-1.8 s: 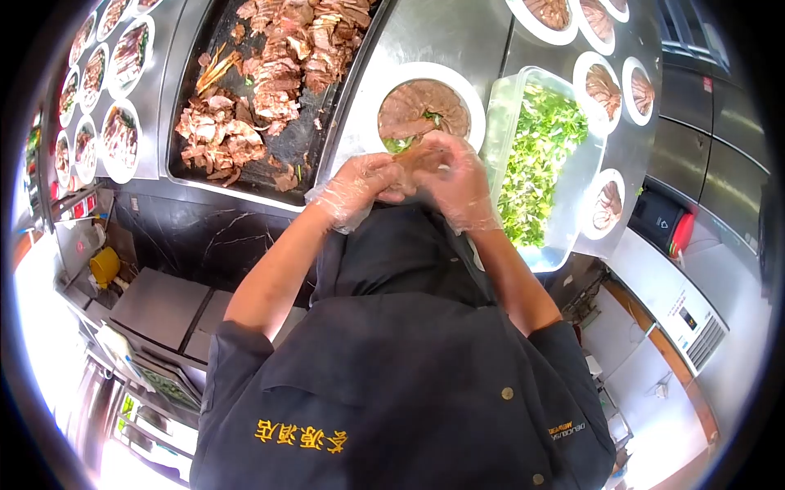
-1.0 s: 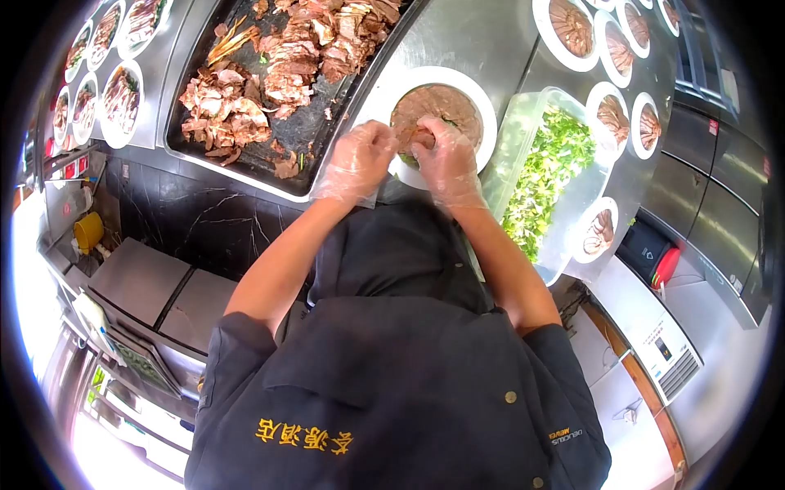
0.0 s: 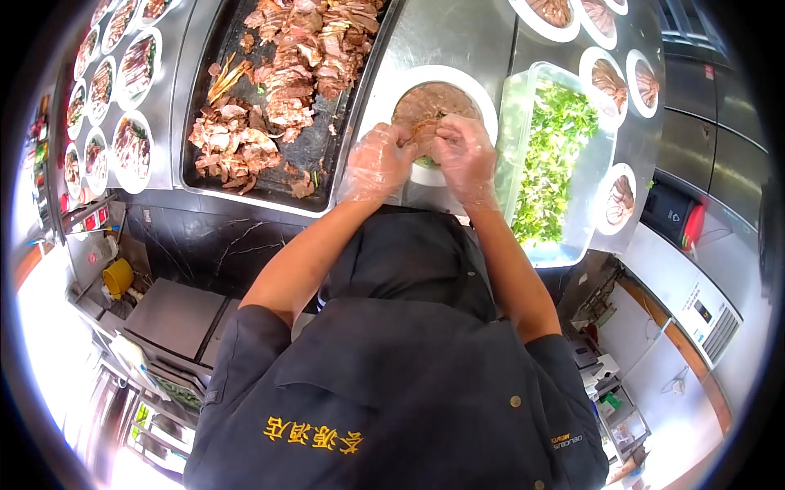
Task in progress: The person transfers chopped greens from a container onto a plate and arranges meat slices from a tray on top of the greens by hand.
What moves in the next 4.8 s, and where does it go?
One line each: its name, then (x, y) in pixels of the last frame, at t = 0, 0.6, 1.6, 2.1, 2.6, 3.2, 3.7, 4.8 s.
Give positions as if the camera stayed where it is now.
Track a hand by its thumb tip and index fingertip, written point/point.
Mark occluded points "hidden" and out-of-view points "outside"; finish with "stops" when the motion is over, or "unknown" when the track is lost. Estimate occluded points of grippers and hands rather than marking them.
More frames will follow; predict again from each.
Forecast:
handful of meat slices: hidden hidden hidden (279, 124) (279, 133) (292, 130) (260, 137) (246, 137)
left hand: (415, 147)/(404, 138) (329, 121)/(332, 103) (288, 155)/(307, 130) (273, 149)/(273, 135) (265, 163)/(269, 154) (292, 135)/(289, 134) (254, 135)/(269, 122) (229, 142)/(248, 120)
right hand: (445, 136)/(447, 121) (440, 153)/(443, 145) (326, 125)/(317, 110) (310, 136)/(308, 126) (299, 154)/(290, 134) (302, 134)/(306, 116) (261, 153)/(261, 139) (256, 135)/(264, 116)

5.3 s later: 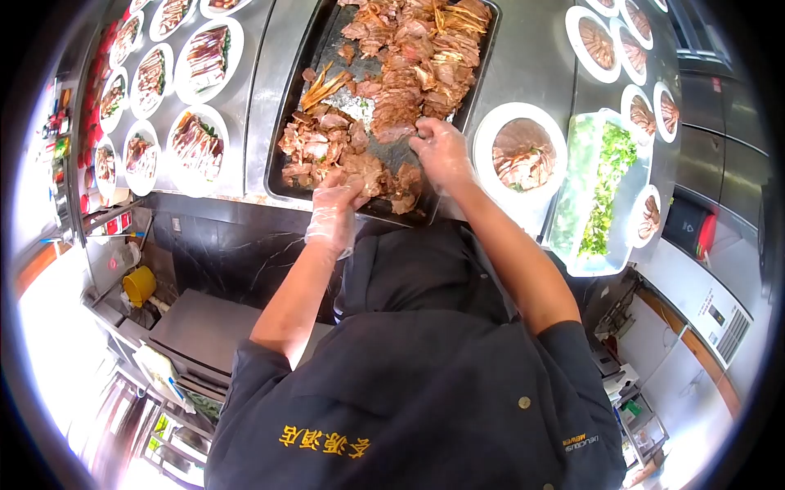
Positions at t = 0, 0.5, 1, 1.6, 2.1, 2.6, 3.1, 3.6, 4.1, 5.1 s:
white plate of meat and greens: (520, 153) (520, 153) (520, 153) (520, 153) (520, 153) (520, 153) (524, 153) (543, 161) (513, 155) (516, 179)
handful of meat slices: (363, 174) (345, 175) (336, 169) (352, 154) (369, 156) (469, 202) (550, 194) (547, 199) (547, 194) (542, 181)
left hand: (362, 180)/(357, 171) (341, 186)/(338, 162) (327, 168)/(325, 152) (353, 155)/(359, 141) (368, 158)/(372, 141) (468, 213)/(468, 166) (503, 184)/(481, 174) (520, 186)/(495, 151) (507, 189)/(469, 176) (497, 176)/(496, 168)
right hand: (411, 139)/(420, 129) (400, 130)/(417, 126) (407, 141)/(424, 144) (402, 146)/(403, 136) (403, 190)/(387, 173) (474, 202)/(467, 188) (558, 199)/(558, 182) (557, 205)/(555, 183) (550, 200)/(552, 179) (549, 179)/(552, 164)

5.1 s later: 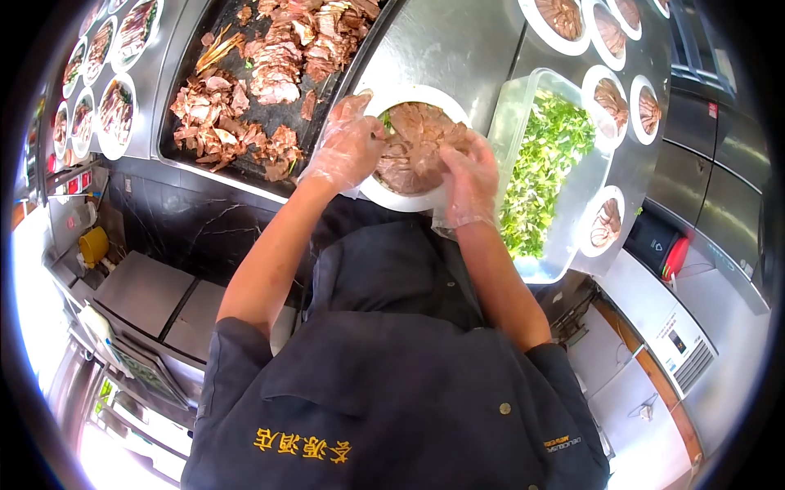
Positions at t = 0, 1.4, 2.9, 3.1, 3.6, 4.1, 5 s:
handful of meat slices: (432, 148) (396, 133) hidden hidden hidden hidden hidden
small bunch of meat slices: hidden hidden hidden hidden hidden (225, 127) (200, 136)
left hand: (377, 141)/(377, 131) (379, 136)/(382, 123) (432, 121)/(432, 110) (433, 123)/(437, 116) (391, 161)/(395, 155) (228, 142)/(224, 115) (196, 140)/(206, 119)
right hand: (442, 147)/(455, 129) (412, 143)/(412, 133) (459, 156)/(459, 140) (432, 188)/(441, 178) (423, 193)/(426, 194) (340, 155)/(337, 147) (250, 149)/(249, 139)

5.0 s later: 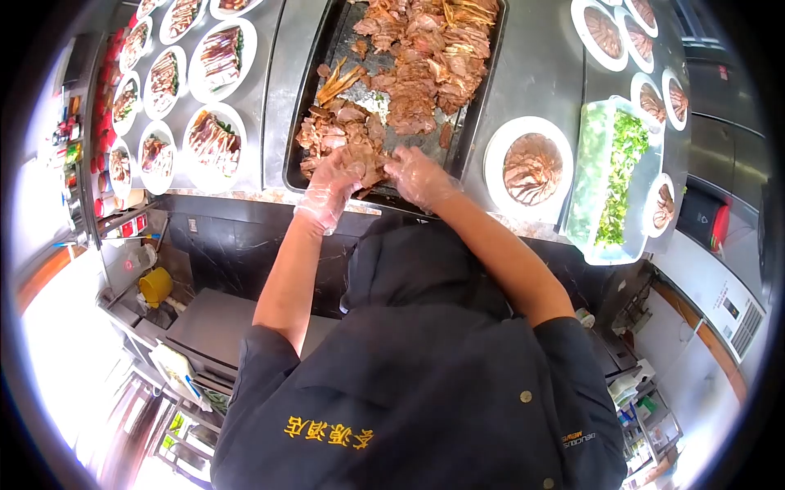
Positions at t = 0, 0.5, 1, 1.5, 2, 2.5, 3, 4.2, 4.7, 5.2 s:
small bunch of meat slices: (363, 164) (397, 161) (424, 159) (437, 160) (452, 163) (462, 159) (534, 171) (545, 172) (540, 175) hidden
small meat slice: (388, 167) (511, 168) (545, 168) (549, 172) hidden hidden hidden hidden hidden hidden
left hand: (361, 168)/(363, 149) (395, 169)/(394, 146) (425, 167)/(428, 148) (433, 165)/(430, 144) (444, 169)/(445, 152) (461, 163)/(456, 145) (532, 175)/(532, 161) (532, 174)/(525, 162) (531, 172)/(522, 170) (339, 134)/(340, 129)
right hand: (395, 176)/(393, 167) (502, 174)/(503, 162) (546, 181)/(554, 164) (556, 188)/(563, 170) (464, 161)/(467, 153) (507, 163)/(500, 160) (559, 181)/(563, 183) (572, 183)/(574, 179) (556, 185)/(559, 174) (538, 183)/(536, 162)

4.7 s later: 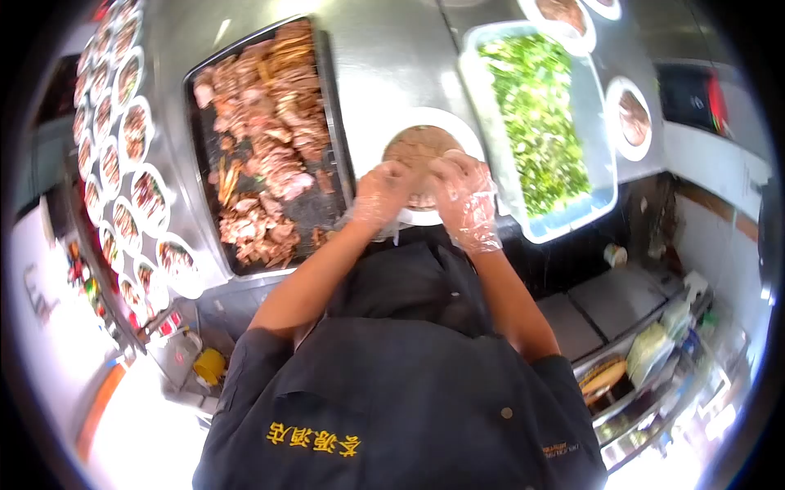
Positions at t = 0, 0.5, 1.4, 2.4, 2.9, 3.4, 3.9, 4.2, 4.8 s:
small meat slice: hidden hidden (276, 235) (428, 171) hidden hidden hidden hidden hidden
left hand: (413, 177)/(406, 178) (238, 230)/(238, 226) (241, 259)/(233, 253) (411, 186)/(412, 144) (413, 155)/(420, 135) (428, 145)/(434, 132) (404, 145)/(410, 142) (398, 197)/(400, 191) (383, 206)/(379, 199)
right hand: (438, 182)/(437, 168) (430, 183)/(414, 164) (277, 237)/(283, 225) (440, 187)/(452, 165) (429, 159)/(439, 141) (449, 159)/(454, 140) (473, 190)/(478, 178) (441, 217)/(443, 214) (457, 213)/(457, 208)

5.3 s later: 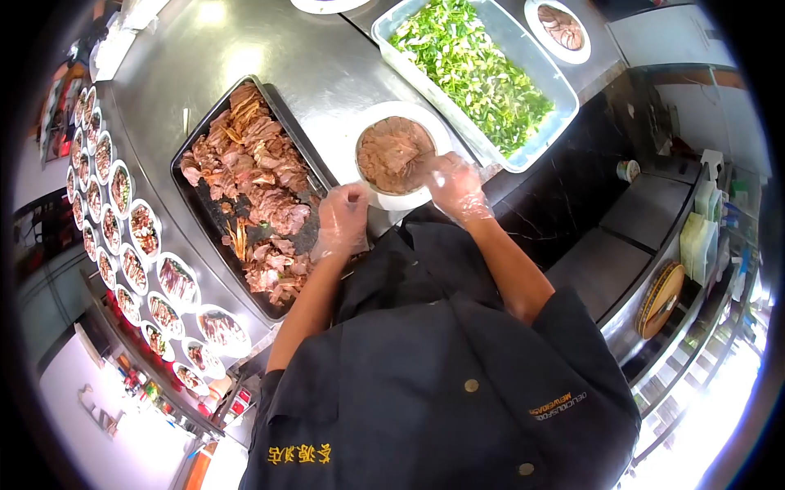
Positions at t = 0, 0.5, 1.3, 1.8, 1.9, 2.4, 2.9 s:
left hand: (364, 196)/(358, 190) (374, 178)/(372, 155) (390, 172)/(388, 149) (382, 159)/(381, 146) (384, 159)/(384, 149) (324, 198)/(322, 192) (332, 225)/(330, 219)
right hand: (428, 176)/(430, 166) (432, 164)/(452, 148) (416, 164)/(413, 147) (412, 169)/(404, 155) (411, 169)/(403, 157) (434, 167)/(452, 154) (431, 168)/(440, 168)

